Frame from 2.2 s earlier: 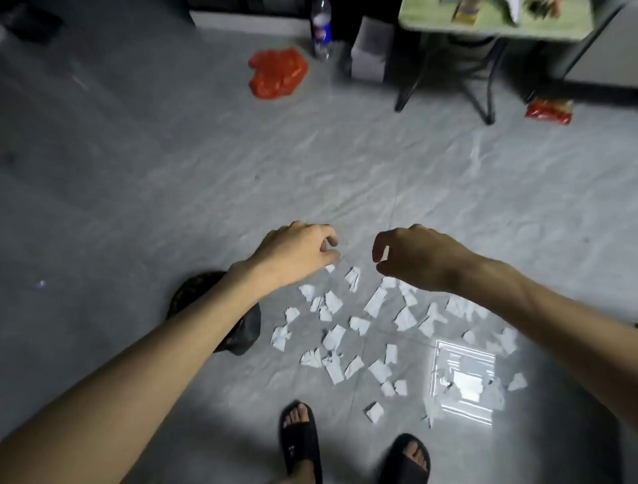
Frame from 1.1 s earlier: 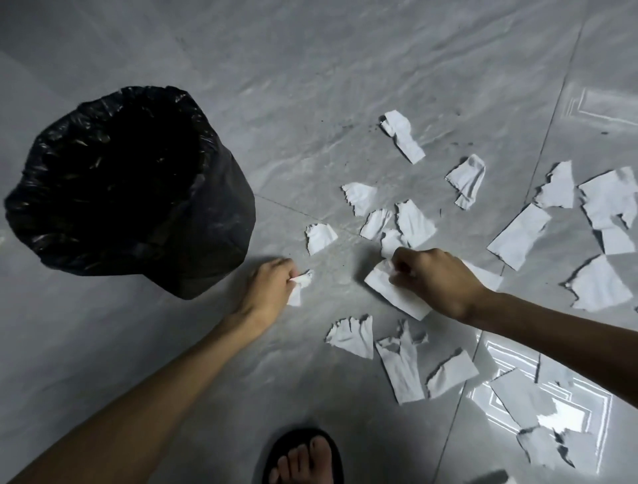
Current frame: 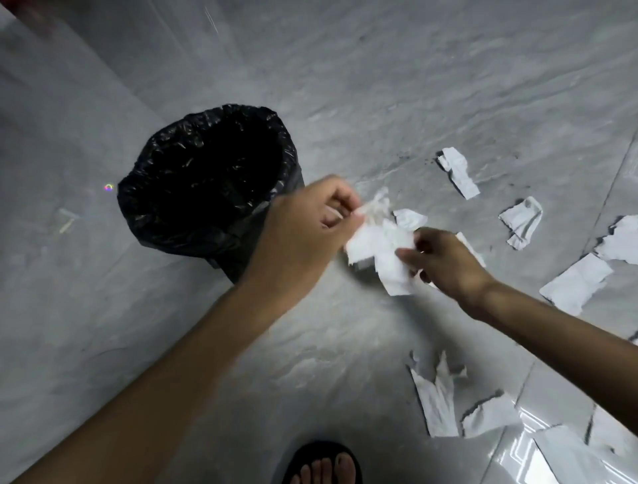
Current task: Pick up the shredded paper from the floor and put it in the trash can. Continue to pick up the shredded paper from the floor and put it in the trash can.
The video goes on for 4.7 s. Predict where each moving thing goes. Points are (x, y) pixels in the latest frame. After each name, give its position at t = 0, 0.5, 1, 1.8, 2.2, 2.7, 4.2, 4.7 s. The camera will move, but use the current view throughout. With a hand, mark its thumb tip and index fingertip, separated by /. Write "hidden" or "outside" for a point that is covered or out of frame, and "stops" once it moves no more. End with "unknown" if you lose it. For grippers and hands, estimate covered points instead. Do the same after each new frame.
crumpled white paper scrap: (373, 208) (237, 203) hidden hidden hidden hidden hidden hidden
bunch of white paper scraps: (384, 254) (243, 75) hidden hidden hidden hidden hidden hidden
bunch of white paper scraps: (368, 256) (368, 256) (368, 256) (382, 245) (415, 238) (375, 136) hidden hidden
bunch of white paper scraps: (423, 251) (423, 251) (423, 251) (416, 263) (441, 262) (389, 196) hidden hidden
bunch of white paper scraps: (437, 401) (437, 401) (437, 401) (437, 401) (437, 401) (437, 401) (445, 419) (468, 326)
bunch of white paper scraps: (490, 415) (490, 415) (490, 415) (490, 415) (490, 415) (490, 415) (480, 426) (505, 321)
left hand: (361, 214)/(358, 212) (217, 195)/(214, 178) (295, 181)/(304, 155) (379, 247)/(375, 245) (410, 237)/(408, 235) (369, 135)/(359, 136) (446, 406)/(455, 387) (458, 315)/(458, 307)
right hand: (399, 251)/(410, 256) (259, 90)/(259, 78) (365, 185)/(360, 179) (427, 265)/(415, 261) (450, 262)/(453, 263) (393, 188)/(394, 184) (501, 412)/(487, 396) (534, 341)/(528, 331)

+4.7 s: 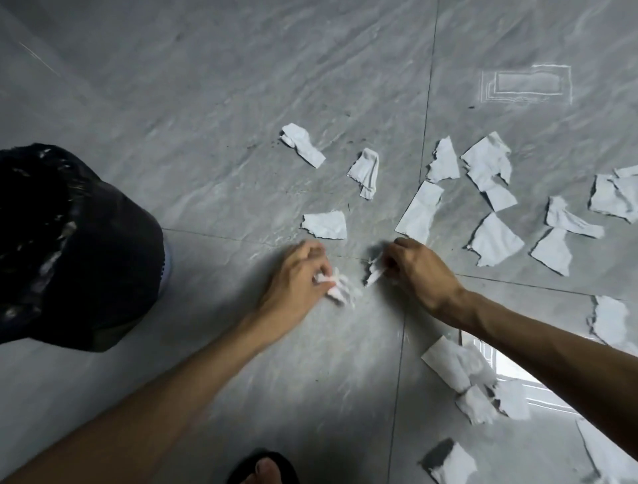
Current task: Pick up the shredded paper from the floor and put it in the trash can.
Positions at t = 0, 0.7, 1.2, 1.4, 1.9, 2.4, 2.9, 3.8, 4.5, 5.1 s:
bunch of white paper scraps: (339, 287) (371, 269) (226, 192) (58, 160) (25, 270) hidden hidden hidden hidden hidden
bunch of white paper scraps: (377, 267) (472, 323) (263, 234) (148, 198) (9, 228) hidden hidden hidden hidden hidden
bunch of white paper scraps: (302, 145) (302, 145) (302, 145) (302, 145) (302, 145) (302, 145) (310, 148) (418, 234) (375, 191) (10, 267)
bunch of white paper scraps: (365, 173) (365, 173) (365, 173) (365, 173) (365, 176) (365, 180) (366, 183) (444, 167) (409, 225) outside
left hand: (330, 280)/(326, 274) (363, 265)/(358, 260) (202, 190)/(189, 189) (12, 168)/(4, 167) outside (225, 171)/(220, 146) (312, 148)/(300, 120) (423, 226)/(425, 218) (368, 186)/(363, 177) outside
right hand: (399, 276)/(392, 269) (479, 317)/(477, 316) (262, 228)/(269, 230) (152, 193)/(156, 192) (26, 193)/(15, 177) (325, 186)/(322, 178) (367, 172)/(365, 165) (447, 165)/(456, 167) (403, 207)/(410, 209) outside

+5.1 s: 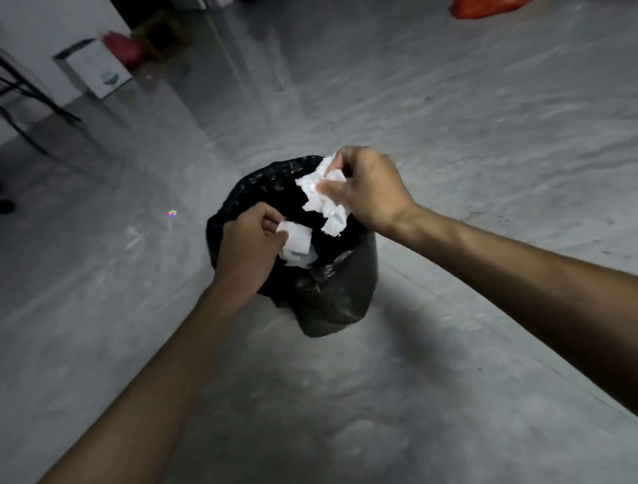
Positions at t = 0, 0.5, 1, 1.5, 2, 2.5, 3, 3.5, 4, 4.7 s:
trash can with black liner: (297, 245) (300, 246) (470, 289) (530, 295) stops
bunch of white paper scraps: outside outside outside outside outside outside outside outside (610, 353) hidden
left hand: (280, 233)/(282, 224) (302, 232)/(315, 217) (542, 270)/(563, 261) outside outside outside outside outside outside outside
right hand: (317, 184)/(329, 186) (366, 219)/(372, 224) outside outside outside outside outside outside outside outside

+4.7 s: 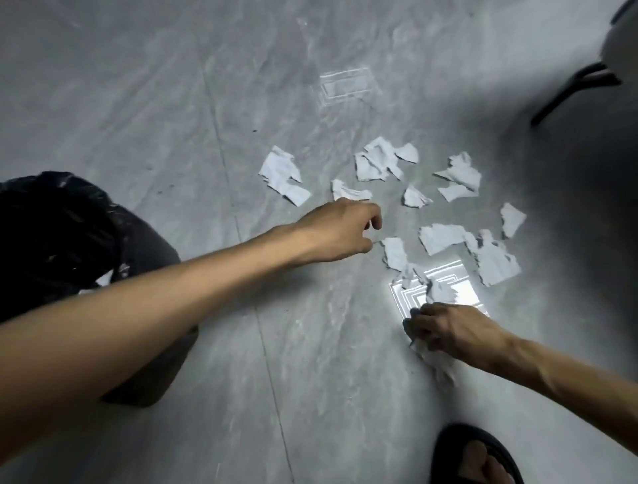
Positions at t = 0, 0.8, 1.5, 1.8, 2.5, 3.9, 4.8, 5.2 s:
bunch of white paper scraps: (395, 253) (381, 232) (334, 194) (110, 177) hidden hidden hidden hidden
bunch of white paper scraps: (431, 354) (426, 300) (349, 245) (179, 174) hidden hidden hidden hidden
bunch of white paper scraps: (416, 198) (416, 198) (416, 198) (416, 198) (416, 198) (433, 224) (241, 157) (77, 274)
bunch of white paper scraps: (443, 237) (443, 237) (443, 237) hidden hidden (513, 246) (313, 218) (81, 203)
left hand: (371, 245)/(378, 227) (377, 235)/(378, 223) (306, 198)/(319, 194) (106, 201)/(98, 193) (125, 190)/(135, 161) (428, 216)/(426, 214) (225, 164)/(225, 158) (58, 285)/(60, 267)
right hand: (426, 344)/(417, 333) (433, 297)/(434, 293) (363, 238)/(362, 233) (197, 160)/(183, 155) (188, 174)/(177, 177) (520, 234)/(526, 254) (298, 204)/(289, 201) (89, 199)/(58, 178)

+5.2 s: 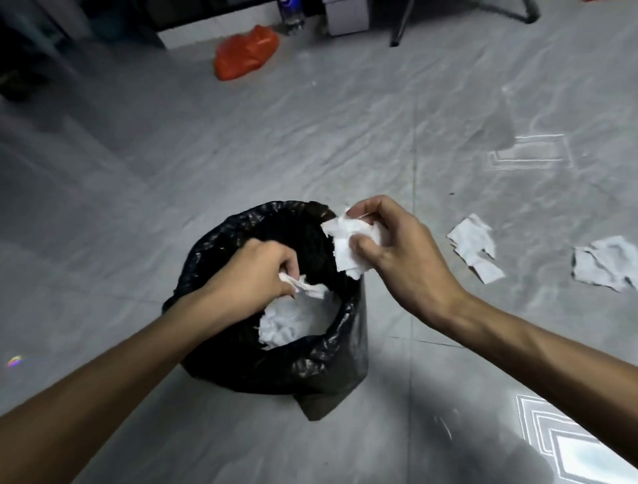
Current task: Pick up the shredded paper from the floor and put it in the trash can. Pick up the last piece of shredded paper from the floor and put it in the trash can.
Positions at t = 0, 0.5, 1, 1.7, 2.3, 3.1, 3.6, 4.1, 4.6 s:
bunch of white paper scraps: (476, 247) (476, 247) (486, 249) (487, 255) (488, 272) hidden hidden hidden hidden
bunch of white paper scraps: (605, 263) (605, 263) (606, 260) (625, 256) (569, 296) (304, 260) hidden hidden hidden
left hand: (295, 292)/(301, 279) (355, 228)/(364, 210) (496, 260)/(502, 244) (509, 230)/(509, 229) (495, 271)/(498, 267) (268, 294)/(274, 271) (454, 224)/(462, 204) outside outside
right hand: (354, 240)/(342, 219) (396, 224)/(384, 210) (621, 272)/(636, 253) outside (591, 296)/(586, 288) (313, 244)/(310, 226) (502, 248)/(489, 240) outside outside

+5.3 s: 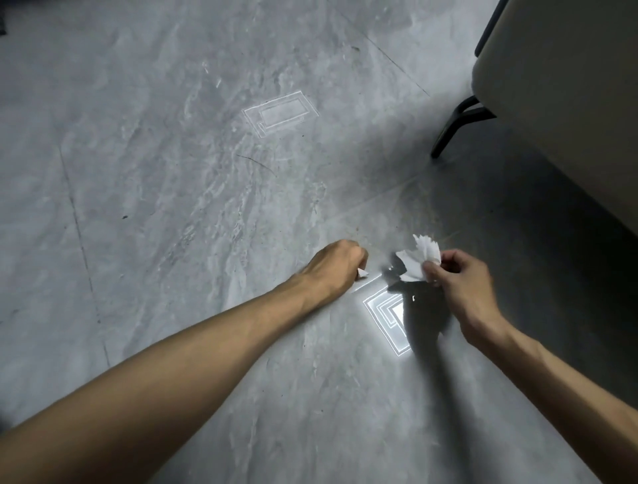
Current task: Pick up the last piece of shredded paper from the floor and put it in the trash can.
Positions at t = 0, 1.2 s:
bunch of white paper scraps: (419, 258) outside
left hand: (354, 270)/(352, 272) outside
right hand: (426, 265)/(425, 266) outside

